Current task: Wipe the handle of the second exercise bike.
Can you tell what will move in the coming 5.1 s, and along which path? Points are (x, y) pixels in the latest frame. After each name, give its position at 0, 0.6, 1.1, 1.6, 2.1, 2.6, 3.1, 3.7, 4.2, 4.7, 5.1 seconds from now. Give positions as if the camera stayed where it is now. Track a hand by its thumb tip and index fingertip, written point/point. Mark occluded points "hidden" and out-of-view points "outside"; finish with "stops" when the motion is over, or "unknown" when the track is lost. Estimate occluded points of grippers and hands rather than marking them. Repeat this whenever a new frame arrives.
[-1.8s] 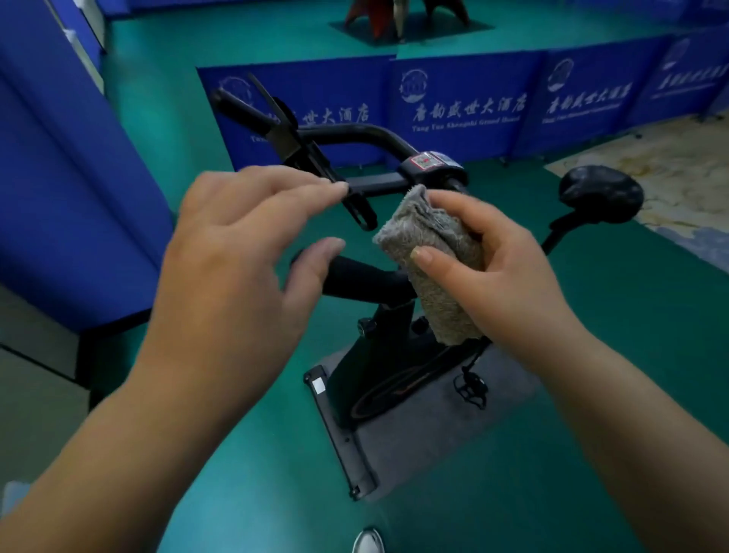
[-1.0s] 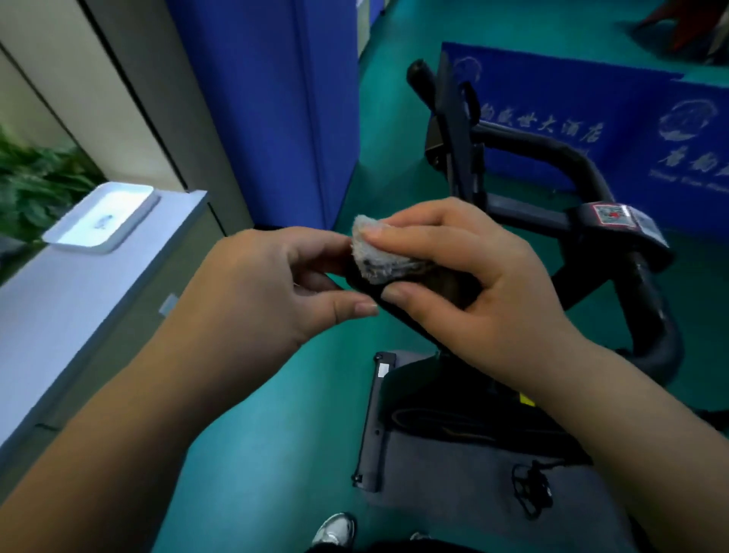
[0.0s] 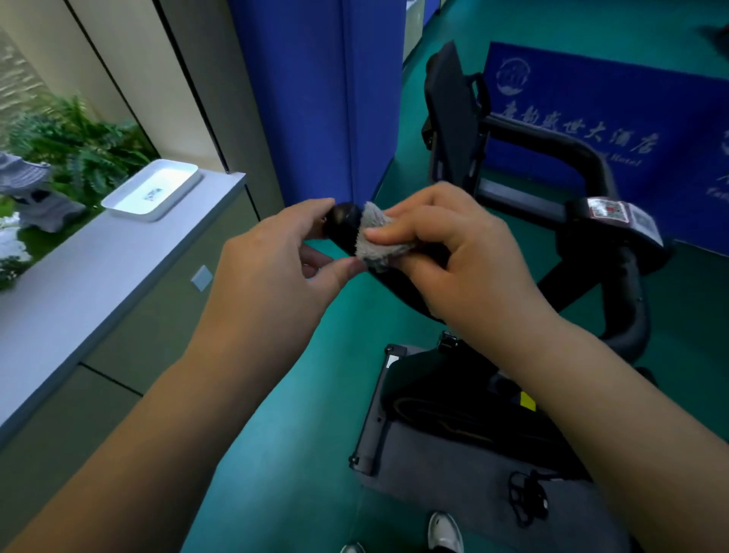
grey cleaning cloth: (383, 239) (489, 312) (524, 324) (582, 340) (629, 349) (647, 342) (646, 298) (647, 291) (668, 300) (705, 297) (634, 292)
left hand: (363, 262)/(345, 194) (417, 280)/(347, 187) (435, 328)/(395, 262) (473, 328)/(445, 291) (522, 339)/(492, 300) (564, 337)/(528, 309) (571, 325)/(533, 308) (609, 329)/(580, 329) (636, 325)/(612, 319) (712, 268)/(702, 251) (642, 287)/(614, 248)
right hand: (386, 254)/(371, 237) (492, 320)/(475, 321) (525, 337)/(515, 337) (583, 344)/(576, 350) (629, 348)/(626, 358) (668, 354)/(617, 339) (649, 309)/(638, 300) (647, 292)/(630, 279) (658, 306)/(642, 287) (726, 314)/(674, 272) (651, 259)/(635, 227)

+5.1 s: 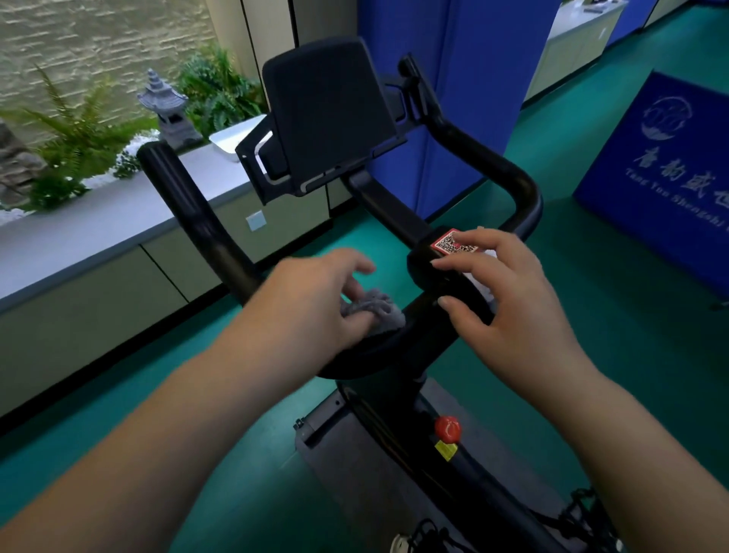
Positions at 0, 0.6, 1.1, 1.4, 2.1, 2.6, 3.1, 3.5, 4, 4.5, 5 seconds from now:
grey cleaning cloth: (374, 312) (431, 274) (403, 300) (425, 286) (388, 315) (376, 323) (325, 322) (267, 296) (240, 254) (231, 229) (173, 227)
left hand: (377, 309)/(381, 265) (455, 272)/(435, 275) (416, 300)/(412, 297) (433, 287)/(429, 282) (425, 289)/(414, 288) (406, 318)/(397, 311) (341, 326)/(346, 311) (280, 300)/(294, 291) (250, 257)/(256, 244) (238, 228)/(239, 221) (157, 204)/(144, 178)
right hand: (443, 300)/(436, 260) (444, 304)/(442, 263) (438, 311)/(442, 265) (439, 310)/(442, 262) (439, 310)/(442, 265) (433, 304)/(434, 261) (418, 303)/(421, 268) (378, 320)/(376, 304) (359, 315)/(355, 308) (357, 314)/(347, 307) (258, 288)/(247, 231)

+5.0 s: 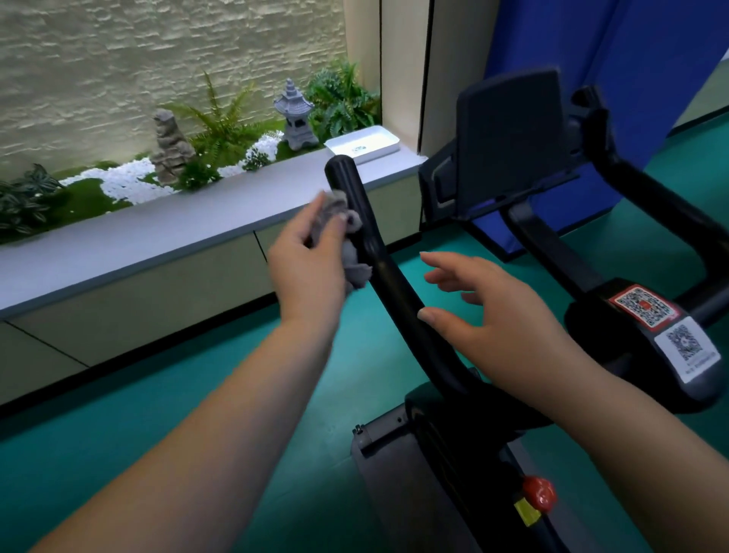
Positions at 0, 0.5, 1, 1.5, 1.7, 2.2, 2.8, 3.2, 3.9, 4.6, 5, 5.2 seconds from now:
grey cleaning cloth: (343, 236) (336, 215) (341, 224) (378, 307) (406, 357) (449, 419) (525, 482) (593, 454) (552, 483) (581, 383) (619, 375) (639, 371)
left hand: (337, 213)/(328, 187) (336, 199)/(322, 176) (333, 209)/(325, 186) (370, 289)/(359, 266) (398, 332)/(386, 310) (441, 395)/(415, 366) (516, 452)/(480, 421) (583, 419)/(557, 408) (534, 443)/(509, 416) (588, 385)/(568, 347) (665, 378)/(655, 356) (650, 398)/(644, 369)
right hand: (420, 312)/(417, 253) (407, 309)/(393, 272) (411, 311)/(397, 273) (437, 326)/(416, 299) (470, 349)/(446, 328) (550, 370)/(533, 364) (608, 347)/(597, 337) (626, 379)/(600, 350) (638, 367)/(603, 347) (672, 360)/(642, 315) (682, 353)/(643, 303) (677, 355)/(640, 306)

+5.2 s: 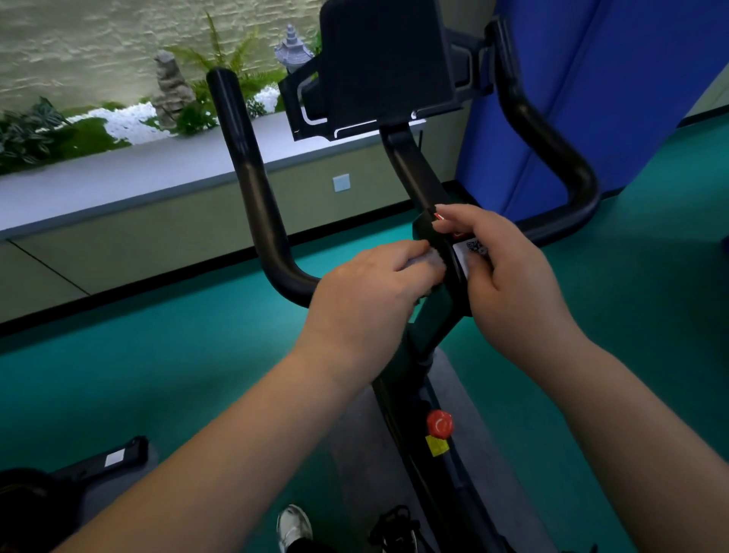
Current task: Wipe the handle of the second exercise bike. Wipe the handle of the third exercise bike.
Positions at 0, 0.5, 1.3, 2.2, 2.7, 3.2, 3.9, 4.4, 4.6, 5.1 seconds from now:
grey cleaning cloth: (424, 265) (427, 271) (291, 237) (65, 403) outside outside outside outside outside outside
left hand: (421, 284)/(437, 267) (426, 286)/(434, 264) (283, 242)/(296, 219) (64, 403)/(57, 374) outside outside outside outside outside outside
right hand: (472, 259)/(438, 209) (476, 258)/(443, 207) (450, 255)/(429, 212) (204, 360)/(168, 354) outside outside outside outside outside outside

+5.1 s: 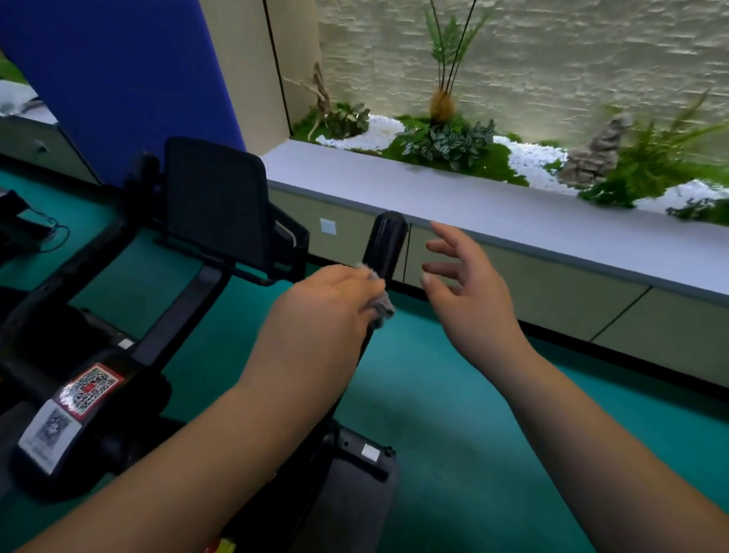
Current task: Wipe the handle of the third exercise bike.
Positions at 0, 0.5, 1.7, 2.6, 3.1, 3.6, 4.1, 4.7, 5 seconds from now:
grey cleaning cloth: (375, 295) (359, 305) (406, 255) (406, 281) (394, 324) (366, 409) (351, 425) (349, 411) (320, 475)
left hand: (369, 309)/(377, 287) (360, 301)/(365, 271) (357, 264)/(372, 257) (348, 300)/(361, 271) (333, 323)/(346, 293) (276, 352)/(316, 336) (257, 312)/(274, 247) (264, 328)/(289, 270) (235, 366)/(261, 317)
right hand: (423, 271)/(429, 220) (429, 263)/(427, 226) (415, 207)/(390, 200) (402, 243)/(393, 243) (386, 284)/(378, 288) (347, 374)/(341, 368) (357, 370)/(335, 374) (355, 357)/(337, 361) (331, 409)/(312, 415)

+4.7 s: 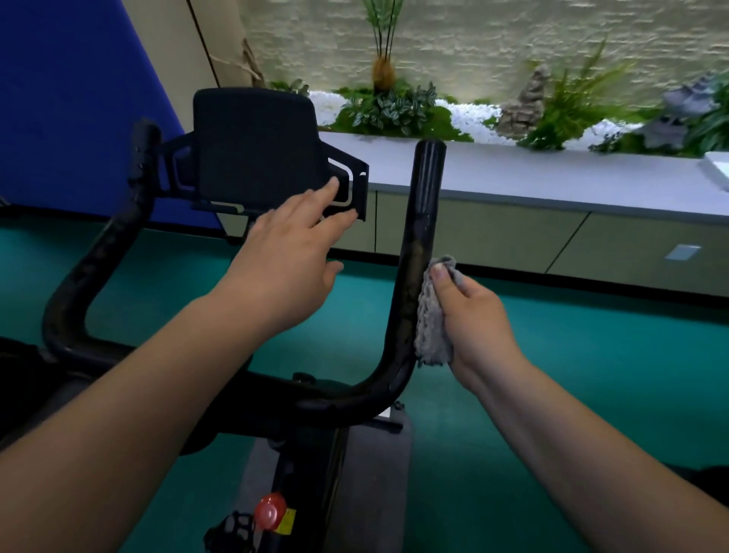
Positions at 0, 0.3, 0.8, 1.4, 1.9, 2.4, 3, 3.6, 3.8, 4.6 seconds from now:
grey cleaning cloth: (435, 314) (429, 367) (426, 369) (417, 374) (392, 429) (232, 476) (227, 406) (268, 396) (275, 394) (285, 394)
left hand: (339, 261)/(353, 203) (329, 294)/(340, 247) (257, 332)/(264, 297) (236, 359)/(239, 323) (231, 371)/(233, 322) (199, 383)/(205, 324) (185, 386)/(202, 327) (188, 385)/(204, 329) (186, 387)/(205, 332) (192, 394)/(210, 341)
right hand: (431, 267)/(414, 275) (423, 312)/(406, 323) (429, 319)/(406, 327) (435, 326)/(410, 327) (411, 374)/(391, 381) (244, 413)/(231, 430) (188, 404)/(212, 345) (275, 405)/(266, 370) (276, 403)/(285, 377) (288, 392)/(290, 382)

